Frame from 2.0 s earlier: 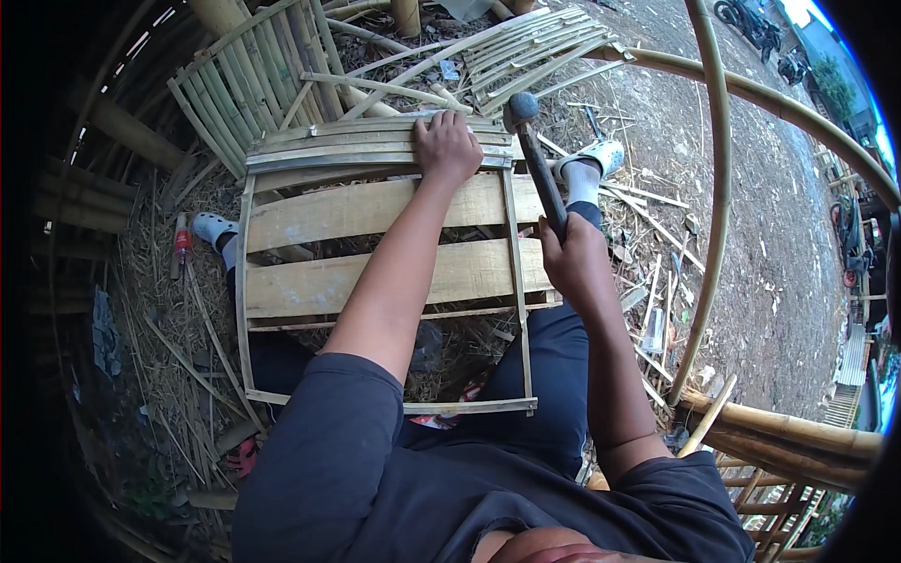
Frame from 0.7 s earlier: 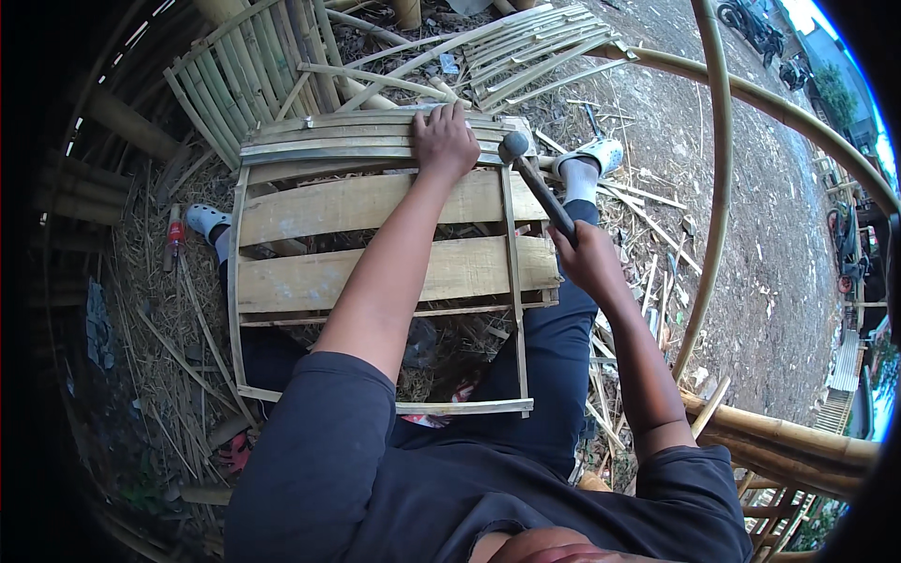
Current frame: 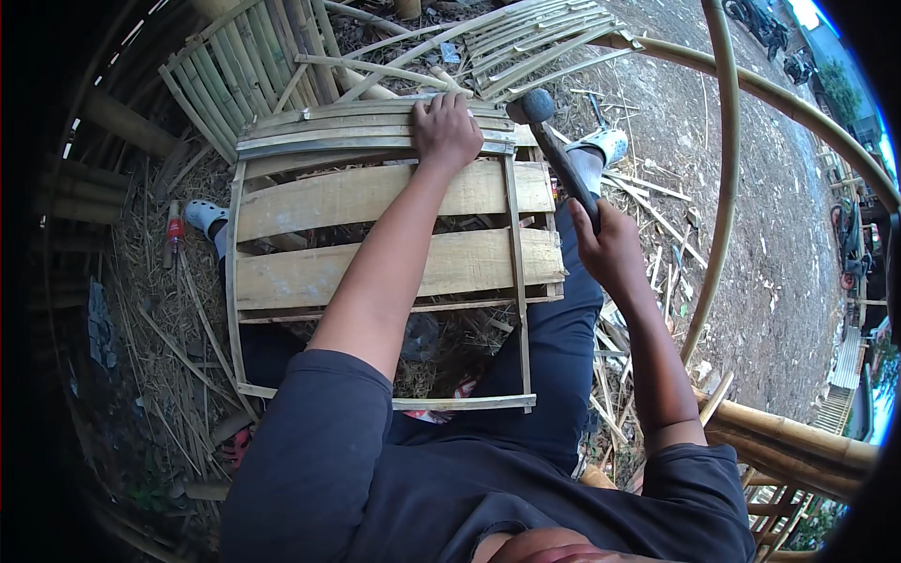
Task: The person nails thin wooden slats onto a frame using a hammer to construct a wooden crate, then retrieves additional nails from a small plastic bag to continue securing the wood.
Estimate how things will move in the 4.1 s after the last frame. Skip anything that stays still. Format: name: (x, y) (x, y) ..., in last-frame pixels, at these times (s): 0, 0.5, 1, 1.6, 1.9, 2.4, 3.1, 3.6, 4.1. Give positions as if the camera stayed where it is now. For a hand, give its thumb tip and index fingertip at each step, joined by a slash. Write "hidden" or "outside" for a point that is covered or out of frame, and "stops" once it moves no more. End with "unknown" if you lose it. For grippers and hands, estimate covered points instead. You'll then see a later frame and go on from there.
hammer with wooden handle: (559, 158) (547, 152) (546, 173) (571, 147) (548, 170) (550, 158) (541, 176) (539, 173) (552, 174)
right hand: (568, 205)/(588, 230) (560, 200)/(582, 227) (558, 212)/(578, 237) (577, 201)/(589, 227) (558, 211)/(579, 237) (566, 205)/(587, 231) (549, 214)/(568, 243) (541, 208)/(562, 241) (555, 208)/(557, 250)

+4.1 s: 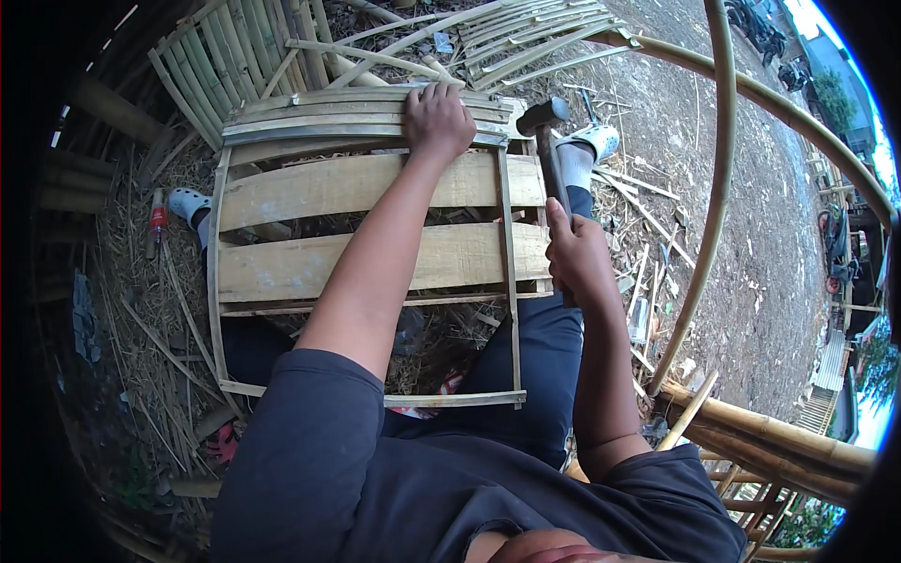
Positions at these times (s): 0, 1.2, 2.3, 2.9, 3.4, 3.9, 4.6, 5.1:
hammer with wooden handle: (550, 169) (539, 170) (563, 141) (541, 173) (623, 168) (566, 162) (575, 157) (582, 150)
right hand: (552, 203)/(552, 246) (545, 210)/(562, 242) (565, 198)/(575, 233) (554, 212)/(576, 235) (593, 197)/(596, 210) (575, 192)/(585, 211) (584, 188)/(590, 211) (584, 181)/(593, 211)

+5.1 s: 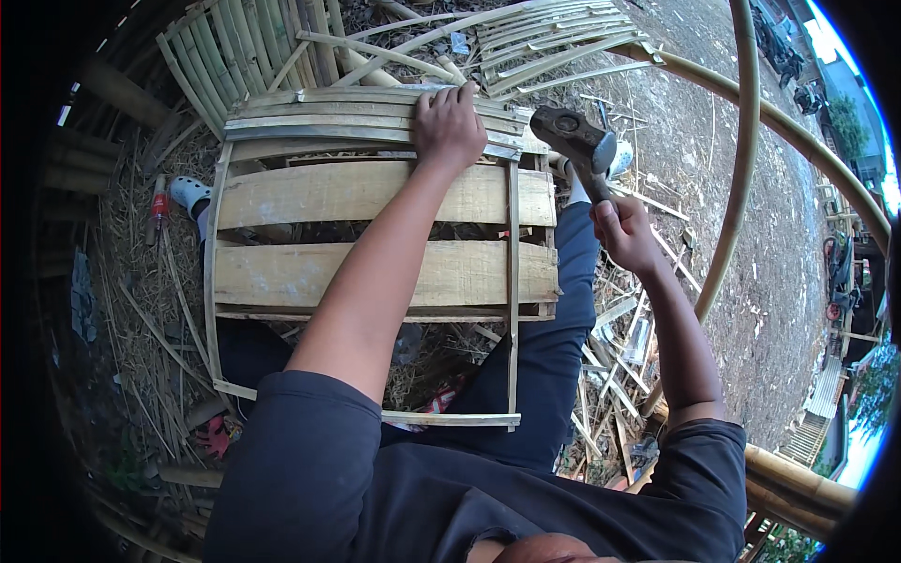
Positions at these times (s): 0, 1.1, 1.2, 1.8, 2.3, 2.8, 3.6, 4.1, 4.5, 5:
hammer with wooden handle: (587, 169) (547, 198) (548, 193) (563, 176) (584, 160) (565, 187) (538, 189) (551, 180) (532, 186) (567, 199)
right hand: (588, 203)/(595, 233) (534, 219)/(535, 249) (540, 215)/(538, 246) (548, 205)/(556, 237) (570, 192)/(568, 223) (553, 218)/(560, 247) (529, 226)/(543, 251) (542, 199)/(547, 232) (526, 213)/(542, 242) (564, 228)/(575, 251)

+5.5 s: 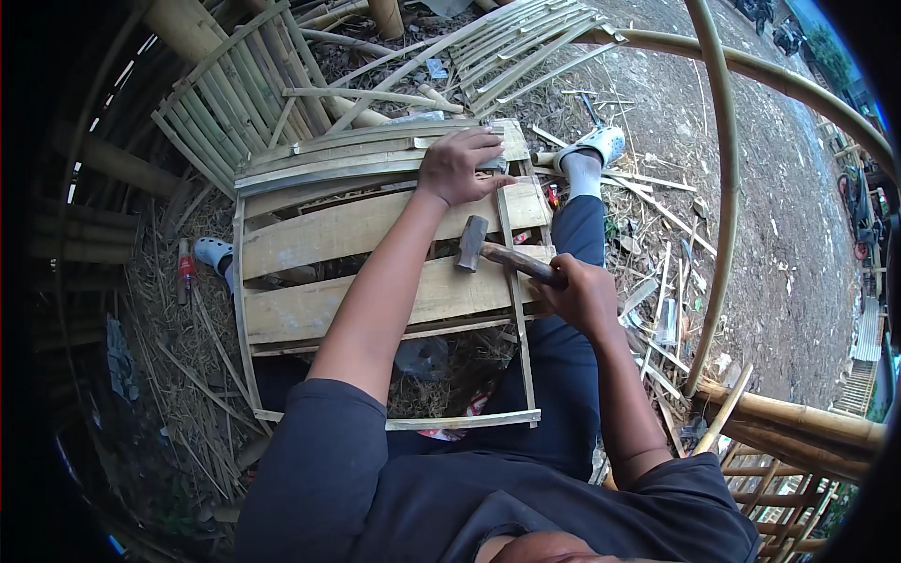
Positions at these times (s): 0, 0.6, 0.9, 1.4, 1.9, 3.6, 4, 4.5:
hammer with wooden handle: (512, 259) (505, 258) (509, 243) (560, 164) (558, 175) (454, 255) (457, 260) (448, 262)
left hand: (512, 180)/(500, 152) (498, 159)/(497, 145) (456, 128)/(449, 109) (470, 128)/(459, 117) (469, 129)/(462, 121) (438, 272)/(434, 217) (476, 331)/(504, 251) (502, 308)/(530, 280)
right hand: (536, 282)/(555, 270) (515, 278)/(547, 274) (522, 264)/(548, 293) (570, 191)/(589, 208) (568, 206)/(589, 203) (462, 280)/(482, 282) (551, 271)/(549, 292) (558, 271)/(548, 297)

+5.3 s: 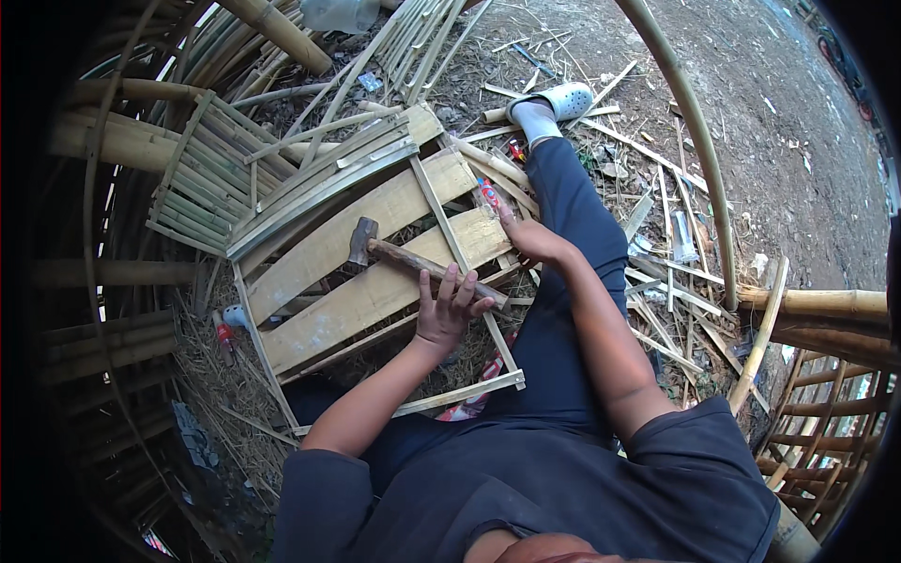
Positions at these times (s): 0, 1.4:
hammer with wooden handle: (408, 259) (367, 219)
bamboo frame with thin slats: (321, 183) (258, 161)
left hand: (474, 295)/(491, 297) (391, 265)/(388, 207)
right hand: (499, 206)/(510, 247) (508, 228)/(507, 240)

